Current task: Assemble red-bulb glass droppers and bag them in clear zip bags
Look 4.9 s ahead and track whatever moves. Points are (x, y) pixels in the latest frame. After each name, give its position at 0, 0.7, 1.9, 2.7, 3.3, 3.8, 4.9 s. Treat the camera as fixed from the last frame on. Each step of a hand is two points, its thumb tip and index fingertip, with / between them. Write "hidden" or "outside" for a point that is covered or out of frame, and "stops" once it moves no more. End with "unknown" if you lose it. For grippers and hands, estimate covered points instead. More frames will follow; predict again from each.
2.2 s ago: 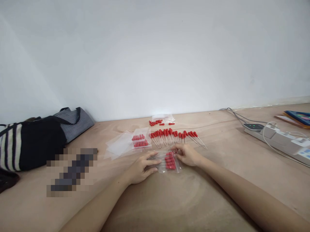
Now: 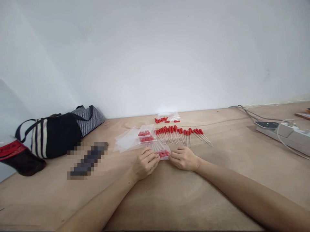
clear zip bag of droppers: (159, 150) (157, 149) (160, 148) (160, 149) (160, 153) (137, 131) (145, 130)
left hand: (159, 159)/(161, 161) (162, 159)/(162, 162) (159, 160)/(162, 159) (158, 160)/(159, 159) (162, 163)/(164, 156) (129, 127)/(133, 128) (126, 143)/(126, 145)
right hand: (170, 159)/(172, 161) (164, 159)/(166, 161) (163, 159)/(166, 162) (172, 156)/(172, 158) (170, 164)/(168, 165) (176, 165)/(172, 163) (176, 164)/(173, 164)

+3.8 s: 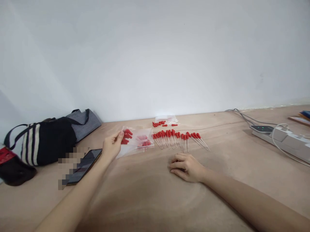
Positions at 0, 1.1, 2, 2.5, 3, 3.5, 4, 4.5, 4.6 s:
clear zip bag of droppers: (133, 137) (141, 135) stops
clear zip bag: hidden (125, 144) (170, 177) (157, 167) (159, 167) (158, 166) stops
left hand: (125, 133)/(130, 134) (122, 148)/(122, 150) (163, 187)/(177, 180) (170, 175)/(165, 160) (173, 181)/(169, 154) unknown
right hand: (173, 172)/(169, 170) (173, 171)/(171, 170) (176, 162)/(172, 160) (173, 167)/(173, 170) (181, 168)/(176, 165) (179, 189)/(170, 173) (183, 195)/(166, 173) (185, 149)/(181, 148) (190, 141)/(186, 143)

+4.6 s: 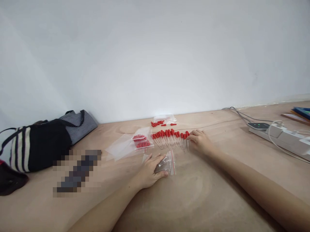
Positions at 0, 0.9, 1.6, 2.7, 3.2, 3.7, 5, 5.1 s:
red-bulb glass dropper: (187, 140) (183, 158) (173, 165) (166, 170) (165, 170) hidden (166, 170) (166, 170)
red-bulb glass dropper: (184, 142) (184, 142) (184, 142) (184, 142) (184, 142) (190, 146) (185, 158) (180, 161)
right hand: (190, 140)/(186, 142) (191, 155)/(183, 155) (178, 167)/(170, 167) (174, 166)/(173, 169) (183, 151)/(180, 153) (189, 143)/(188, 145) (186, 158)/(188, 158) (181, 160)/(183, 160)

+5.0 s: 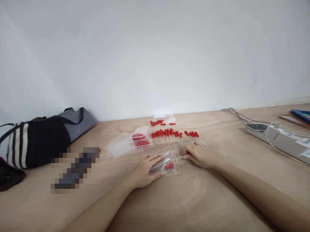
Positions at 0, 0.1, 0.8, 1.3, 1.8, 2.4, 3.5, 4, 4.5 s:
red-bulb glass dropper: (183, 157) (178, 160) (164, 165) (163, 165) (163, 165) (163, 164) hidden hidden hidden
red-bulb glass dropper: (201, 140) (201, 140) (201, 140) (201, 140) (199, 140) (198, 141) (166, 161) (161, 163) hidden
left hand: (164, 173)/(164, 157) (164, 174)/(164, 157) (163, 174)/(163, 156) (163, 174)/(164, 157) (163, 173)/(164, 157) (163, 174)/(165, 157) (163, 173)/(161, 151) stops
right hand: (184, 157)/(186, 157) (180, 159)/(181, 159) (173, 162)/(173, 160) (180, 150)/(181, 150) (195, 141)/(199, 139) (195, 139)/(199, 130) (172, 157)/(173, 153) (172, 154)/(170, 155) (193, 141)/(196, 136)

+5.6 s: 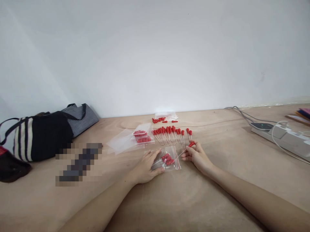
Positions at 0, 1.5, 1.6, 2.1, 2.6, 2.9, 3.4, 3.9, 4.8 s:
red-bulb glass dropper: (186, 150) (164, 159) (162, 159) hidden hidden hidden hidden hidden hidden
red-bulb glass dropper: (191, 137) (191, 137) (191, 137) (191, 137) (191, 138) (198, 137) (189, 143) (170, 150) (162, 156)
right hand: (185, 146)/(189, 141) (173, 167)/(176, 162) (173, 166)/(176, 161) (178, 154)/(180, 151) (189, 134)/(192, 135) (195, 131)/(196, 130) (189, 138)/(194, 137) (173, 147)/(177, 147) (173, 150)/(176, 147)

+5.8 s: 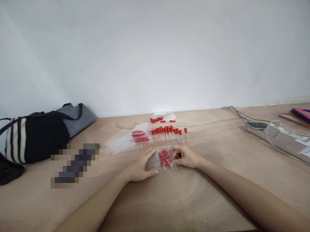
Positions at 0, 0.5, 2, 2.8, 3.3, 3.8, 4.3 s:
clear zip bag: (160, 159) (160, 157) (155, 155) stops
left hand: (158, 172)/(157, 150) (160, 171)/(165, 155) unknown
right hand: (170, 164)/(167, 156) (177, 153)/(176, 152) (171, 158)/(173, 161) (166, 163)/(170, 165) (162, 163)/(167, 166) (164, 160)/(167, 163) (162, 161)/(164, 163)

